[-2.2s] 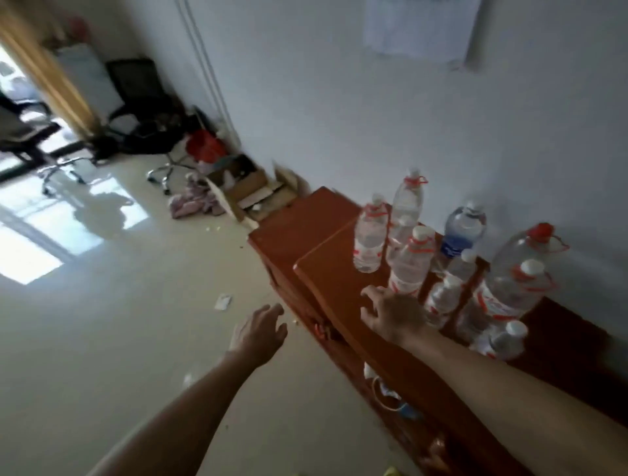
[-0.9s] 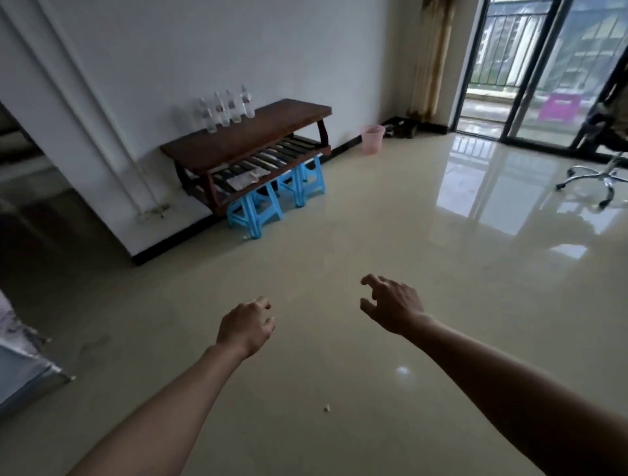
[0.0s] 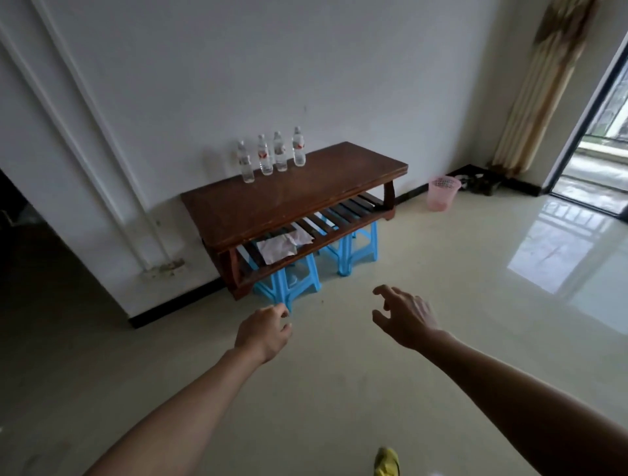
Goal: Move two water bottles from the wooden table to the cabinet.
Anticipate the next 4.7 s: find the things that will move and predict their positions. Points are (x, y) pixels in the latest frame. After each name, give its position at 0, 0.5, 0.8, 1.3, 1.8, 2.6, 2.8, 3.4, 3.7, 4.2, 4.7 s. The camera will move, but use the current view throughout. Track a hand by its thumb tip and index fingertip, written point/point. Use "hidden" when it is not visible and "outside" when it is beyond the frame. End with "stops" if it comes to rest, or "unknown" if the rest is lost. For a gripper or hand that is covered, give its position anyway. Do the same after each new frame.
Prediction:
small clear water bottle with white cap: (245, 162) (245, 162) (245, 162) (245, 162) (246, 161) (228, 186) (212, 205) (188, 367) outside outside hidden
small clear water bottle with white cap: (265, 155) (265, 155) (265, 155) (265, 155) (262, 150) (250, 160) (233, 171) (152, 296) (73, 442) outside hidden
left hand: (292, 321)/(288, 312) (281, 216)/(278, 215) (260, 190)/(256, 190) (242, 151)/(239, 151) (245, 136)/(241, 138) (222, 163)/(216, 167) (203, 179)/(194, 184) (154, 344)/(147, 368) outside unknown
right hand: (372, 309)/(374, 287) (332, 201)/(331, 190) (303, 179)/(303, 173) (276, 141)/(277, 136) (255, 136)/(258, 135) (240, 147)/(244, 145) (221, 158)/(224, 158) (131, 285)/(121, 282) (35, 449)/(21, 444) unknown

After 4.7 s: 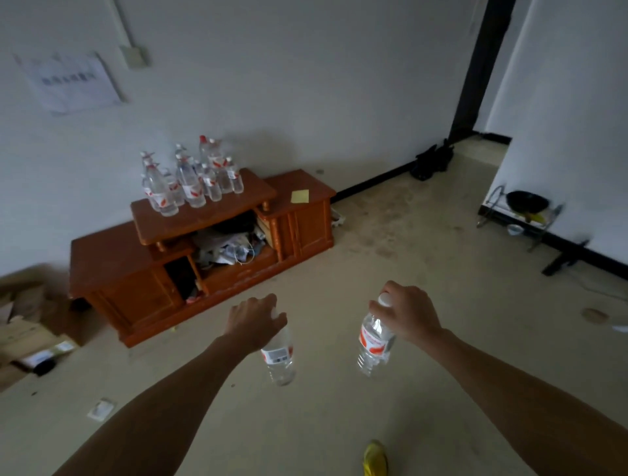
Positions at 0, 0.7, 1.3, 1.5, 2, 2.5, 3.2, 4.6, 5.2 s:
small clear water bottle with white cap: (278, 352) (241, 216) (190, 174) (178, 170) (141, 172) (136, 176) (141, 168) hidden hidden
small clear water bottle with white cap: (375, 338) (292, 200) (228, 170) (210, 168) (171, 171) (163, 178) (165, 163) hidden hidden
left hand: (285, 310)/(273, 308) (239, 195)/(232, 200) (185, 167)/(179, 169) (173, 168)/(168, 170) (139, 175)/(134, 177) (141, 183)/(137, 184) (135, 190)/(130, 192) outside unknown
right hand: (372, 302)/(387, 301) (284, 181)/(293, 182) (220, 159)/(226, 158) (202, 159)/(205, 159) (167, 168)/(166, 166) (162, 176)/(163, 174) (153, 172)/(148, 169) outside unknown

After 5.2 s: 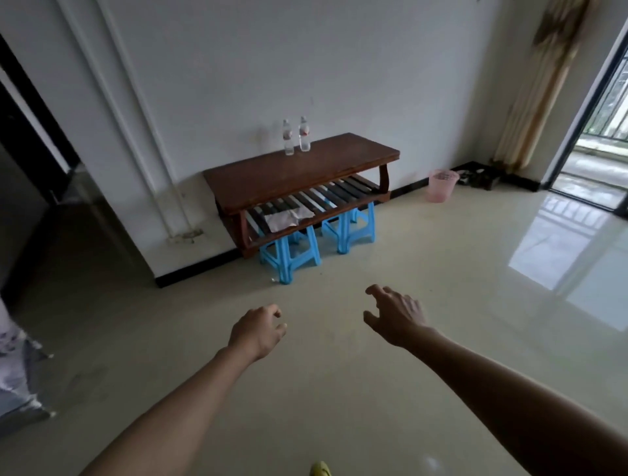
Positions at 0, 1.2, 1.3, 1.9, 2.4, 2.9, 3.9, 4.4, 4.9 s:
small clear water bottle with white cap: (287, 137) (287, 137) (287, 137) (287, 137) (289, 136) (287, 141) (229, 198) (196, 281) (194, 440)
small clear water bottle with white cap: (304, 134) (304, 134) (304, 134) (304, 134) (304, 134) (307, 135) (235, 173) (161, 247) (93, 403)
left hand: (286, 324)/(281, 315) (311, 146)/(309, 146) (307, 142)/(304, 143) (289, 123)/(287, 124) (290, 116)/(286, 119) (284, 122)/(280, 125) (223, 161)/(217, 169) (173, 236)/(173, 247) (135, 411)/(147, 431)
right hand: (362, 309)/(366, 286) (342, 141)/(344, 137) (337, 140)/(339, 137) (316, 118)/(318, 115) (298, 116)/(302, 116) (304, 119)/(308, 118) (226, 151)/(223, 151) (154, 219)/(144, 222) (63, 369)/(36, 388)

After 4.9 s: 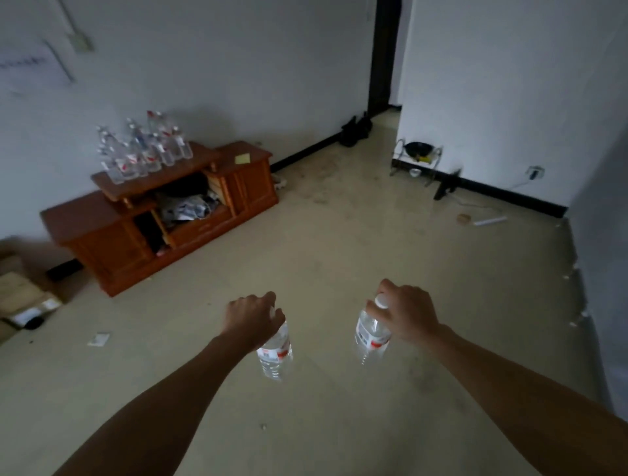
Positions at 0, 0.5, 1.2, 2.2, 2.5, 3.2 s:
small clear water bottle with white cap: (276, 349) (242, 249) (183, 183) (150, 144) (150, 149) (156, 157)
small clear water bottle with white cap: (373, 333) (305, 230) (228, 165) (177, 134) (171, 140) (170, 147)
left hand: (282, 305)/(269, 304) (243, 206)/(233, 211) (176, 146)/(170, 150) (141, 117)/(137, 119) (143, 126)/(140, 127) (150, 136)/(148, 137)
right hand: (367, 302)/(383, 294) (293, 198)/(303, 198) (213, 135)/(222, 139) (165, 113)/(170, 113) (159, 121)/(163, 121) (161, 132)/(159, 130)

